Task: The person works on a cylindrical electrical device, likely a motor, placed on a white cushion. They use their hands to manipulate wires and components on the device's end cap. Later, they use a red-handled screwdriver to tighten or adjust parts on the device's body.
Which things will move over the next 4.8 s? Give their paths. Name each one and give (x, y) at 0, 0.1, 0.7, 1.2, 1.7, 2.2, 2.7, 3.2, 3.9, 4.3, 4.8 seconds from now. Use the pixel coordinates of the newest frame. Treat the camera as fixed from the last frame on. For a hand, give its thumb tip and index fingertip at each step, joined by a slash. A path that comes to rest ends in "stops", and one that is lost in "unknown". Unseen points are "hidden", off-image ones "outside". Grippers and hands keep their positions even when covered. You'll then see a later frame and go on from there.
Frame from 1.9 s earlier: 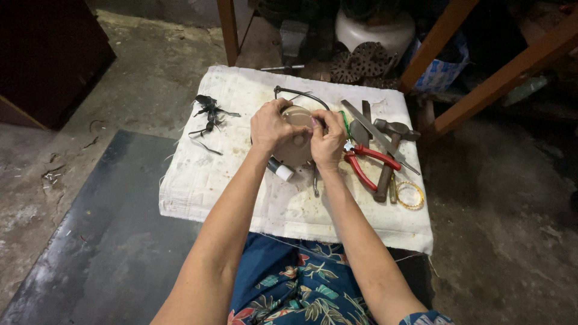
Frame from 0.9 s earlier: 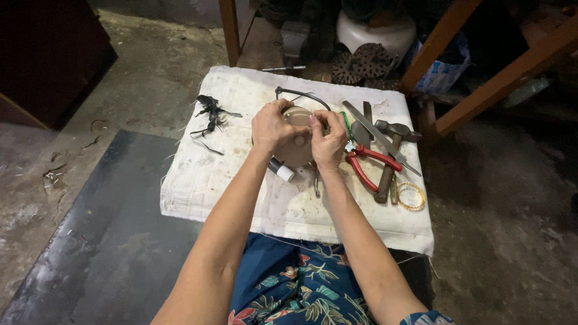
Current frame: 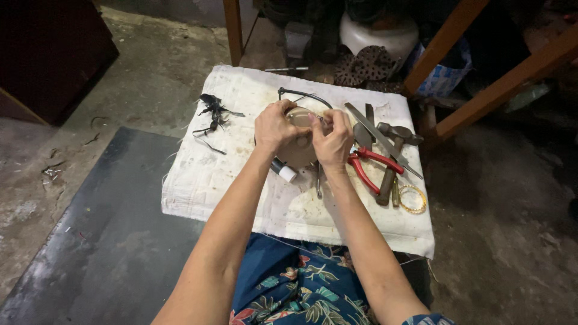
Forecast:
right hand: (312, 116)/(323, 118) (314, 115)/(322, 120) (314, 116)/(324, 119) (320, 120)/(318, 115) (319, 117)/(323, 119) (314, 120)/(316, 117) (321, 119)/(320, 118) (315, 121)/(325, 112) (324, 121)/(319, 115) (314, 114)/(323, 121) (333, 115)/(333, 116)

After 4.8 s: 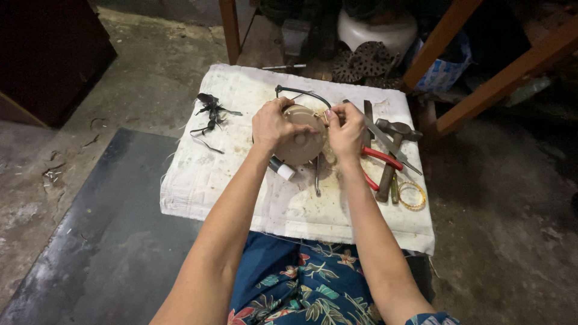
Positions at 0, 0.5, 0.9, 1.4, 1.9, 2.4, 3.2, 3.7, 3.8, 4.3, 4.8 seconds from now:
right hand: (331, 111)/(332, 112) (310, 113)/(316, 115) (313, 113)/(315, 112) (315, 116)/(317, 115) (315, 112)/(317, 111) (317, 110)/(317, 111) (317, 113)/(318, 112) (331, 107)/(329, 107) (351, 100)/(346, 100) (336, 114)/(333, 110) (338, 118)/(335, 114)

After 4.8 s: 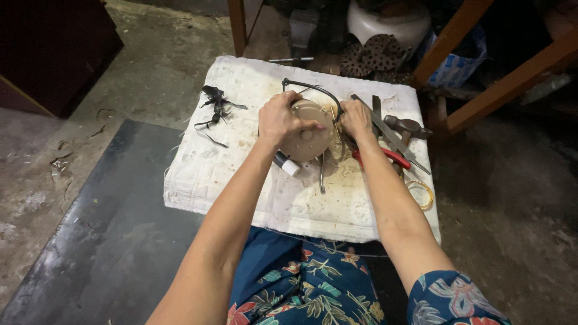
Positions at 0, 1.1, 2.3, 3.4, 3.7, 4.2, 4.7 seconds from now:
round beige electric motor with black cable: (303, 130) (301, 131) (316, 129) (312, 127) stops
left hand: (320, 128)/(300, 101) (303, 130)/(265, 113) (311, 139)/(292, 111) (304, 134)/(292, 118) stops
right hand: (345, 113)/(343, 109) (294, 112)/(301, 104) (325, 106)/(337, 106) (318, 101)/(330, 101) (322, 103)/(325, 99) (323, 102)/(328, 100) (319, 100)/(330, 100)

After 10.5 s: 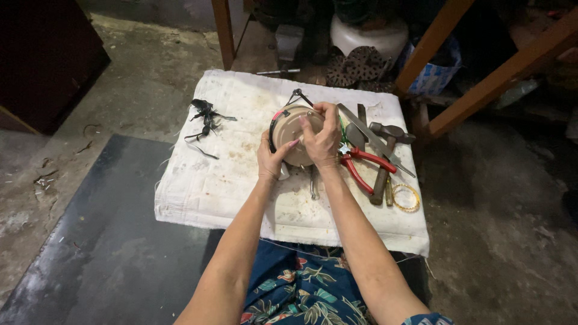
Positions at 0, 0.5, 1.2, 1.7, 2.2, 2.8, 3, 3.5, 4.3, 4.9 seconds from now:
right hand: (302, 117)/(316, 109) (304, 116)/(315, 108) (306, 113)/(314, 112) (304, 113)/(309, 111) (303, 113)/(317, 113) (302, 112)/(316, 113) (306, 114)/(314, 114) (304, 114)/(316, 114) (303, 113)/(315, 116) (300, 111)/(314, 123)

